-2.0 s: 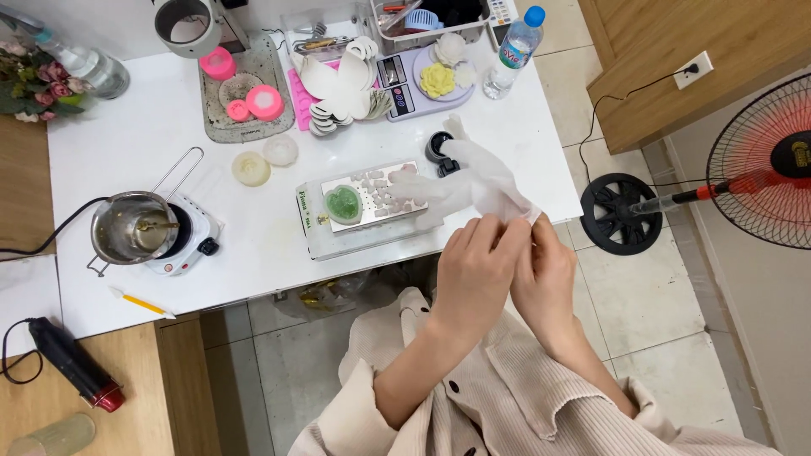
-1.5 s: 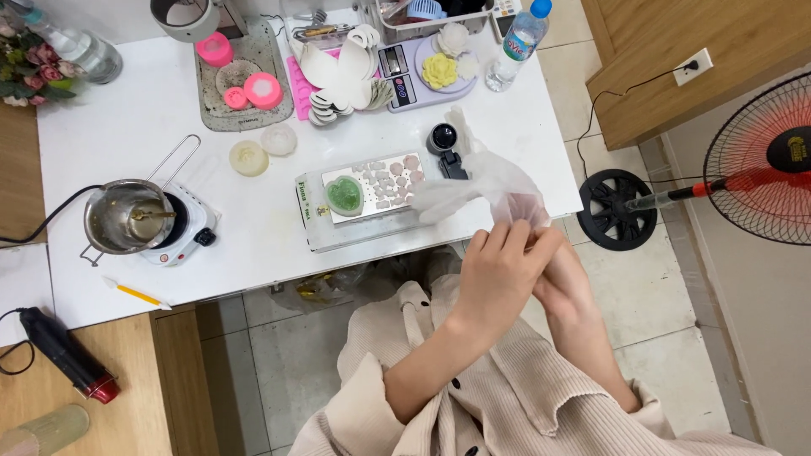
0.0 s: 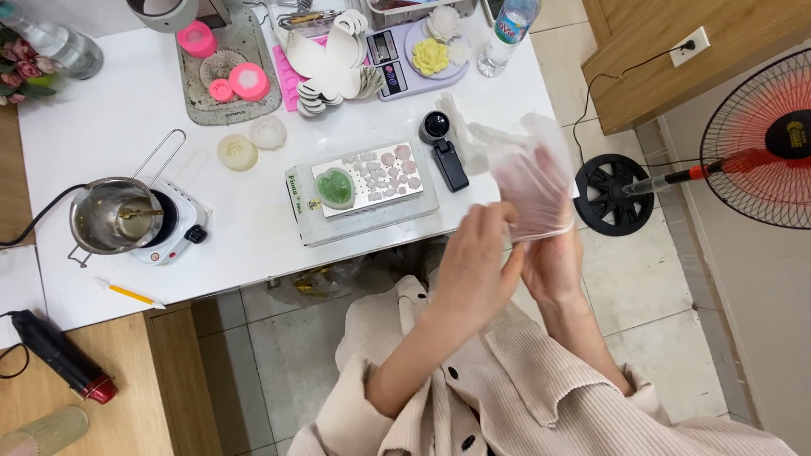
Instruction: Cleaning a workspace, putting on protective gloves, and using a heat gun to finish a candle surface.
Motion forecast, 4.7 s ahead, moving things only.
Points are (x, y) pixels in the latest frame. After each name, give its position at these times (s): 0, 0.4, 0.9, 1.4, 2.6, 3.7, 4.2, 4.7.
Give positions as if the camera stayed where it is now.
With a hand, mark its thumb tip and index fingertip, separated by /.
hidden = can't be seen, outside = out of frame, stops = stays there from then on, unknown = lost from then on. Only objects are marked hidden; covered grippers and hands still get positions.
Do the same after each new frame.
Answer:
left hand: (513, 245)/(504, 227) (463, 139)/(491, 122) (445, 127)/(476, 114) (544, 229)/(526, 202) (550, 206)/(557, 209) (498, 124)/(525, 99) (562, 221)/(555, 186) (526, 182)/(519, 143)
right hand: (560, 186)/(539, 148) (560, 200)/(524, 172) (571, 204)/(517, 173) (554, 183)/(515, 159) (590, 148)/(577, 106) (627, 166)/(573, 123) (628, 157)/(604, 100) (604, 129)/(584, 84)

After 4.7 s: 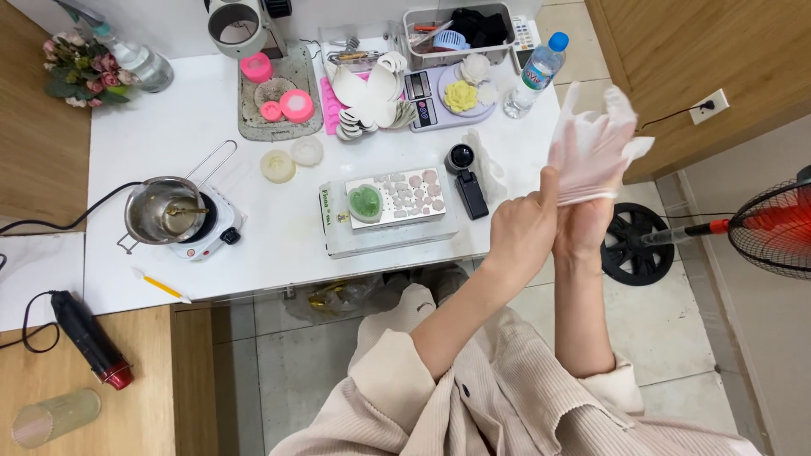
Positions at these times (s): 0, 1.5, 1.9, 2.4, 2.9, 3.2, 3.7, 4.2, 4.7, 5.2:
left hand: (545, 212)/(540, 174) (557, 218)/(552, 185) (543, 179)/(528, 182) (570, 210)/(570, 213) (576, 200)/(570, 208) (575, 227)/(572, 230) (583, 179)/(594, 167) (585, 218)/(597, 206) (546, 215)/(542, 202) (550, 214)/(555, 197)
right hand: (623, 166)/(605, 124) (594, 163)/(573, 120) (606, 153)/(602, 131) (668, 155)/(634, 120) (679, 158)/(678, 122) (682, 167)/(667, 131) (574, 155)/(575, 135) (672, 145)/(637, 103) (683, 140)/(693, 96) (631, 129)/(707, 107)

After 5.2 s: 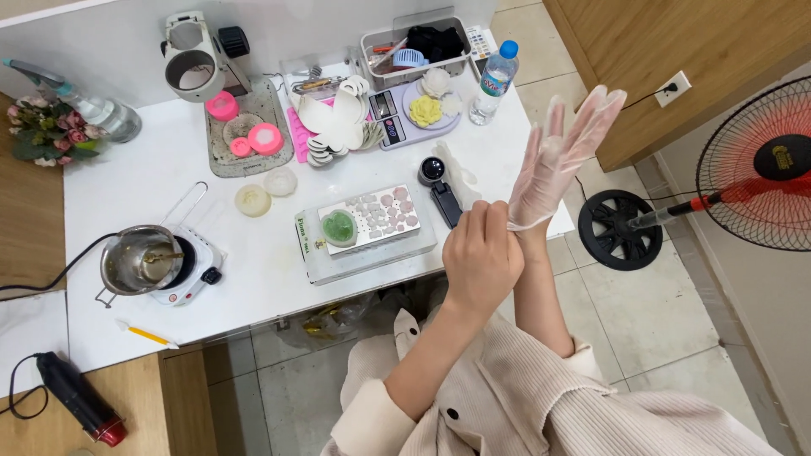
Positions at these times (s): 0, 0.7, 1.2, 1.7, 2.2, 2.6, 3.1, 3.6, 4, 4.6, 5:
left hand: (498, 228)/(499, 212) (527, 252)/(525, 251) (509, 236)/(500, 230) (496, 281)/(492, 265) (492, 354)/(491, 353) (477, 334)/(470, 330) (461, 261)/(450, 255) (350, 328)/(361, 284) (353, 357)/(345, 303) (396, 331)/(376, 284) (416, 342)/(422, 314)
right hand: (553, 140)/(625, 109) (510, 140)/(565, 104) (665, 153)/(606, 82) (633, 154)/(581, 105) (502, 175)/(496, 180) (466, 224)/(470, 221) (477, 265)/(481, 260) (459, 376)/(458, 361) (441, 388)/(449, 374) (440, 326)/(444, 312) (441, 303)/(449, 293)

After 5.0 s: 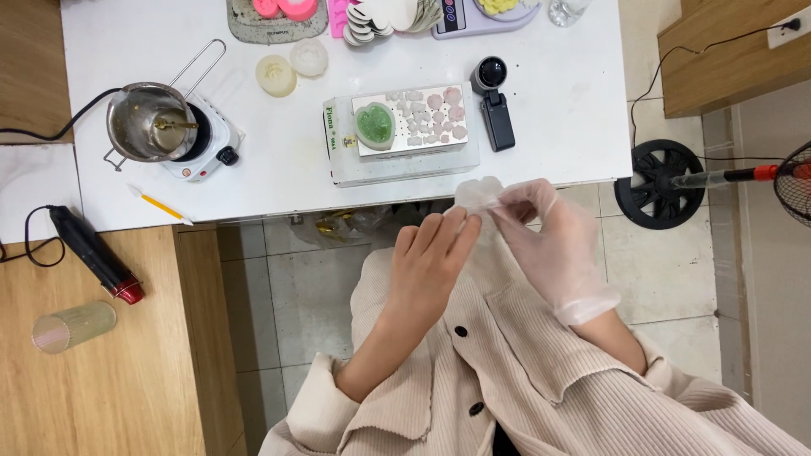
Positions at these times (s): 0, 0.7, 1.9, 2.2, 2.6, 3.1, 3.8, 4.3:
left hand: (456, 247)/(472, 220) (431, 229)/(427, 198) (332, 236)/(354, 207) (309, 237)/(316, 212) (300, 191)/(285, 166) (275, 207)/(274, 170) (276, 186)/(283, 148) (256, 116)/(260, 98)
right hand: (497, 212)/(508, 203) (455, 252)/(461, 237) (372, 274)/(386, 267) (355, 283)/(370, 277) (336, 267)/(342, 259) (314, 227)/(331, 219) (307, 227)/(321, 212) (317, 216)/(311, 205)

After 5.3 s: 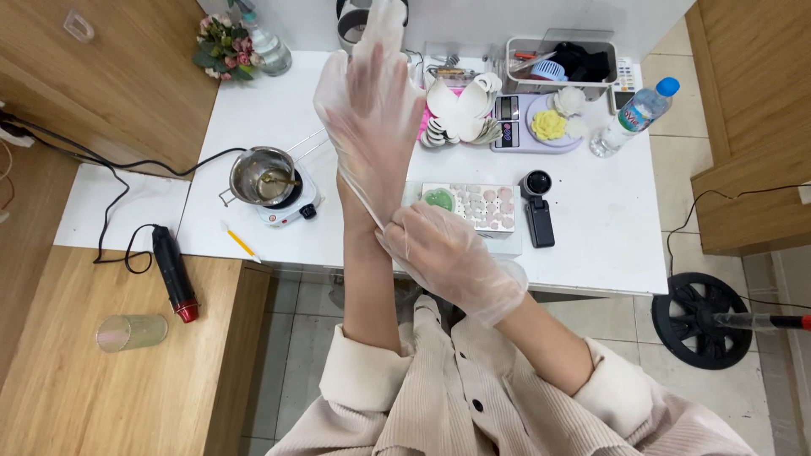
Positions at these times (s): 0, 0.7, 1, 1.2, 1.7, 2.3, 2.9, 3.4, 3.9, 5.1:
left hand: (334, 105)/(357, 64) (311, 127)/(400, 35) (322, 179)/(422, 118) (315, 186)/(404, 101) (350, 142)/(342, 95) (336, 143)/(338, 137) (360, 159)/(339, 147) (379, 111)/(362, 123) (380, 70)/(365, 67) (306, 158)/(345, 120)
right hand: (390, 247)/(393, 237) (406, 278)/(420, 273) (592, 159)/(561, 140) (543, 151)/(485, 139) (409, 255)/(420, 207) (435, 204)/(431, 202) (411, 204)/(428, 200) (393, 214)/(414, 222) (386, 194)/(404, 202) (432, 292)/(450, 252)

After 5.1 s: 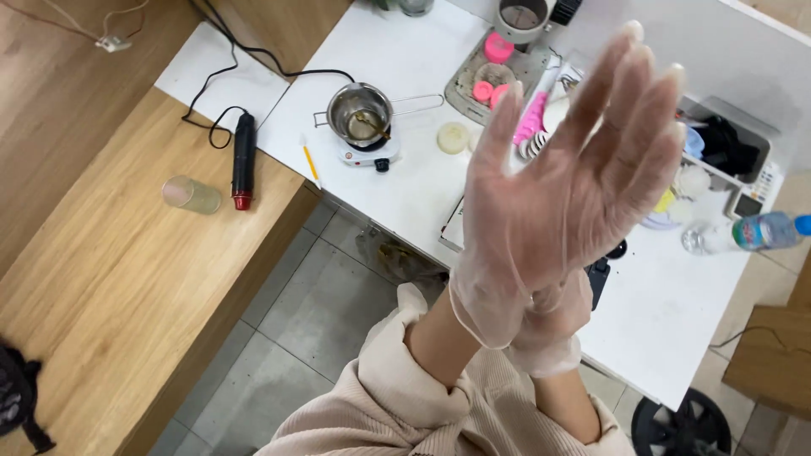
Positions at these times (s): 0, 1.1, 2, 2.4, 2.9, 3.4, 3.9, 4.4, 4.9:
black heat gun with red nozzle: (243, 160) (253, 138) (576, 56) (632, 93) (627, 79) (632, 85) (630, 92) (622, 91) (627, 104)
left hand: (436, 89)/(495, 67) (268, 154)/(261, 157) (465, 136)/outside (467, 142)/(433, 19) unknown
right hand: (476, 279)/(516, 253) (326, 205)/(339, 213) (607, 102)/(620, 90) (688, 139)/(670, 129) (671, 130)/(667, 111) (680, 144)/(681, 106) (679, 151)/(670, 119) (671, 149)/(673, 117) (673, 158)/(670, 133)

